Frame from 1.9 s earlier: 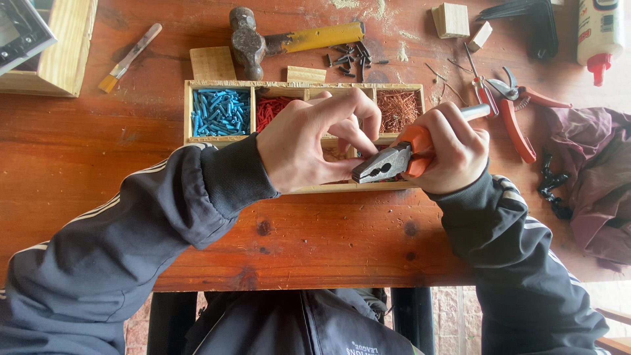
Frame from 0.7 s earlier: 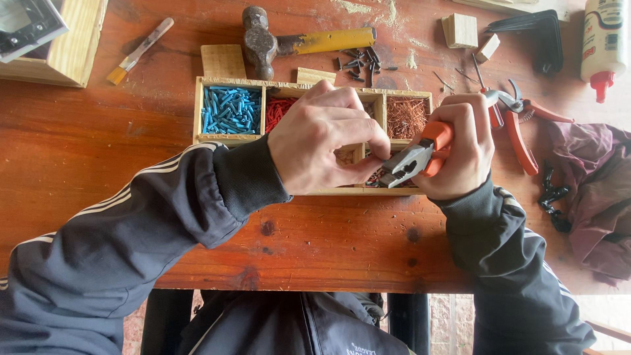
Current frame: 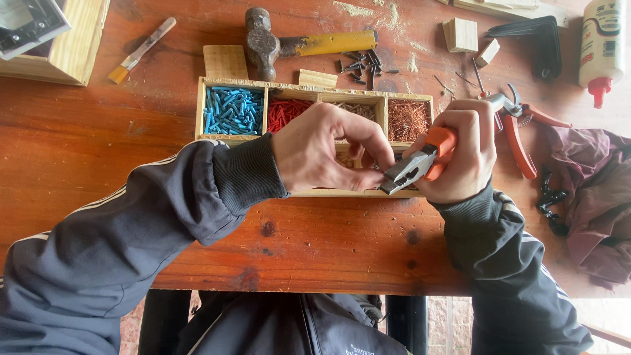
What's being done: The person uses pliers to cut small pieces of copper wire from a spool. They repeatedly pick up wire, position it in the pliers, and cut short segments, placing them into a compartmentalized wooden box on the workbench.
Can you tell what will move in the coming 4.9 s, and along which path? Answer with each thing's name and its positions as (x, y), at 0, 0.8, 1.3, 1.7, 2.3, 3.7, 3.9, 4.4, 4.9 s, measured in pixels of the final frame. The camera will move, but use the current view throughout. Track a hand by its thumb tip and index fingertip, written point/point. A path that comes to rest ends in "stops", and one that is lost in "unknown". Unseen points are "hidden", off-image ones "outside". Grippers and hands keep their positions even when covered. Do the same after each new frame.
orange-handled combination pliers: (433, 153) (431, 154) (439, 150) (436, 153) (431, 157) (427, 161) (429, 162) (429, 165) (437, 168)
short blue insulated wire piece: hidden hidden (392, 156) (391, 156) hidden hidden hidden hidden (393, 176)
left hand: (382, 182)/(387, 174) (373, 180)/(375, 151) (386, 162)/(393, 152) (389, 159)/(400, 152) (384, 173)/(396, 162) (386, 181)/(388, 164) (388, 182)/(399, 173) (387, 185)/(393, 182) (382, 180)/(389, 180)
right hand: (429, 136)/(441, 131) (424, 133)/(439, 131) (426, 127)/(445, 132) (420, 130)/(441, 134) (415, 133)/(437, 137) (420, 133)/(429, 144) (422, 135)/(430, 150) (416, 142)/(421, 156) (415, 143)/(423, 160)

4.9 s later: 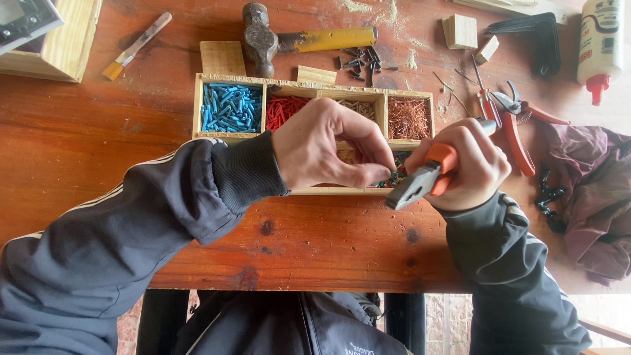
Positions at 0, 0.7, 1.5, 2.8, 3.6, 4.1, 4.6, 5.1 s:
orange-handled combination pliers: (437, 166) (432, 161) (411, 164) (408, 165) (409, 167) (406, 168) (407, 168) (416, 163)
short blue insulated wire piece: (393, 174) (379, 160) (362, 144) hidden hidden hidden hidden hidden
left hand: (383, 178)/(389, 177) (368, 130)/(365, 129) (364, 137)/(369, 155) (349, 146)/(353, 158) (360, 180)/(372, 174) (366, 185)/(372, 184) (362, 180)/(369, 180) (345, 160)/(348, 163)
right hand: (415, 140)/(423, 158) (427, 156)/(426, 154) (410, 175)/(414, 153) (407, 174)/(410, 153) (403, 174)/(409, 152) (391, 167)/(410, 156) (397, 147)/(412, 151) (410, 140)/(422, 148)

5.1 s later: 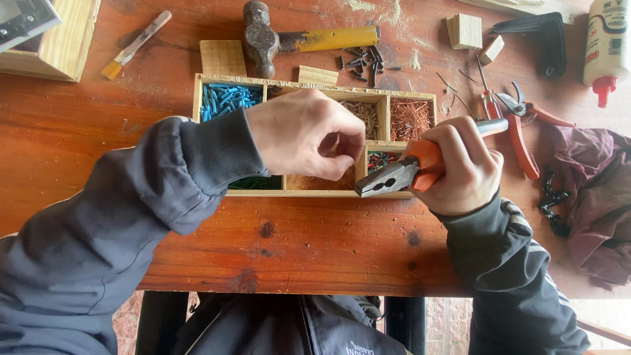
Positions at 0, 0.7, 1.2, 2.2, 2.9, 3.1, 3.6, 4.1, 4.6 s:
orange-handled combination pliers: (419, 165) (428, 160) (428, 160) (353, 91) (363, 66) (380, 84) (359, 120) (351, 127) (345, 129)
short blue insulated wire piece: hidden hidden hidden hidden hidden (246, 77) (283, 139) hidden hidden
left hand: (347, 161)/(349, 164) (337, 159)/(330, 153) (340, 148)/(326, 144) (187, 12)/(178, 24) (226, 51)/(222, 42) (243, 85)/(235, 77) (279, 140)/(286, 124) (282, 148)/(289, 132) (283, 147)/(291, 133)
right hand: (413, 141)/(425, 149) (424, 136)/(422, 146) (432, 144)/(421, 146) (353, 87)/(356, 85) (369, 84)/(357, 48) (379, 102)/(372, 63) (350, 118)/(361, 92) (344, 113)/(350, 105) (331, 105)/(347, 105)

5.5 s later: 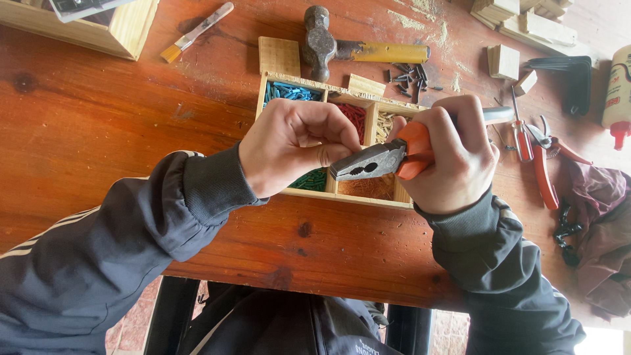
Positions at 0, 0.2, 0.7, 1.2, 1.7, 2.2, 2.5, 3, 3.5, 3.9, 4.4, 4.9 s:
orange-handled combination pliers: (409, 150) (410, 151) (459, 133) (456, 136) (432, 157) (418, 145) (407, 150) (405, 151) (402, 155) (405, 152) (409, 150) (439, 139)
short blue insulated wire piece: hidden hidden (362, 153) (349, 124) (352, 135) hidden hidden hidden hidden hidden hidden (361, 153)
left hand: (354, 156)/(356, 149) (355, 157)/(358, 148) (356, 154)/(358, 146) (347, 124)/(343, 122) (350, 132)/(349, 130) (354, 149)/(359, 144) (356, 156)/(365, 152) (355, 158)/(362, 154) (354, 161)/(357, 158) (355, 159)/(359, 155) (356, 158)/(361, 151) (358, 150)/(358, 147)
right hand: (404, 114)/(411, 134) (405, 116)/(412, 136) (441, 101)/(461, 128) (444, 129)/(454, 132) (449, 151)/(431, 124) (406, 136)/(424, 110) (394, 152)/(416, 117) (385, 148)/(413, 122) (390, 142)/(416, 126) (395, 146)/(413, 130) (405, 145)/(409, 137) (442, 147)/(438, 134)

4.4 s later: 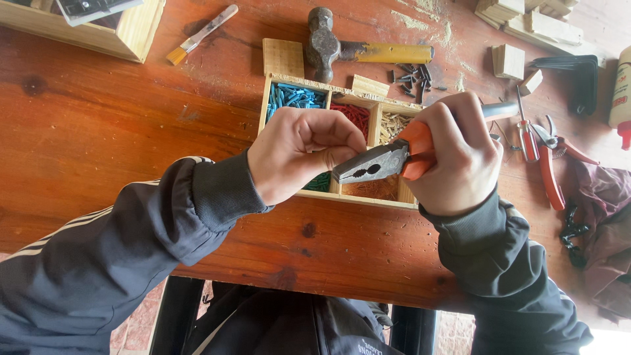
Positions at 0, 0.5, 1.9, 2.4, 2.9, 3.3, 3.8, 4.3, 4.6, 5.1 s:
orange-handled combination pliers: (412, 151) (443, 139) (410, 156) (411, 155) (411, 154) (412, 155) (411, 153) (411, 152) (410, 154) (408, 157)
right hand: (408, 145)/(412, 138) (446, 147)/(441, 134) (382, 144)/(412, 134) (387, 145)/(416, 130) (391, 143)/(420, 126) (392, 142)/(423, 127) (402, 149)/(423, 125) (410, 127)/(424, 130) (407, 153)/(416, 136) (404, 171)/(412, 144)

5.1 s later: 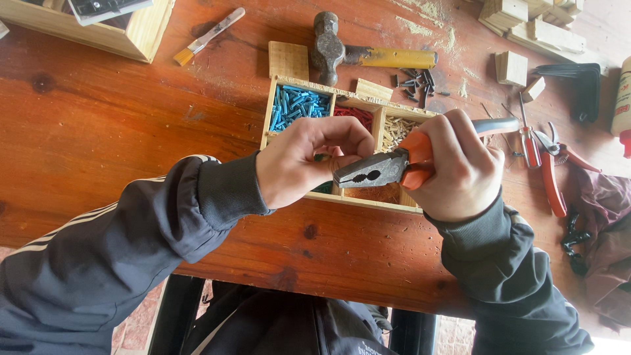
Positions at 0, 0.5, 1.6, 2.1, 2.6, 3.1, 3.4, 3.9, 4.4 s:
orange-handled combination pliers: (412, 160) (416, 163) (416, 159) (413, 162) (412, 161) (431, 157) (454, 152) (451, 157) (458, 158)
left hand: (364, 160)/(370, 164) (363, 172)/(376, 173) (363, 168)/(375, 163) (365, 167)/(375, 165) (362, 165)/(372, 165) (362, 166)/(367, 173) (363, 159)/(368, 168) (360, 158)/(363, 173) (352, 156)/(353, 172)
right hand: (409, 173)/(417, 147) (407, 161)/(426, 143) (412, 149)/(416, 141) (412, 162)/(419, 138) (417, 130)/(417, 145) (414, 129)/(422, 145) (446, 146)/(439, 143) (459, 140)/(447, 145) (457, 135)/(454, 146)

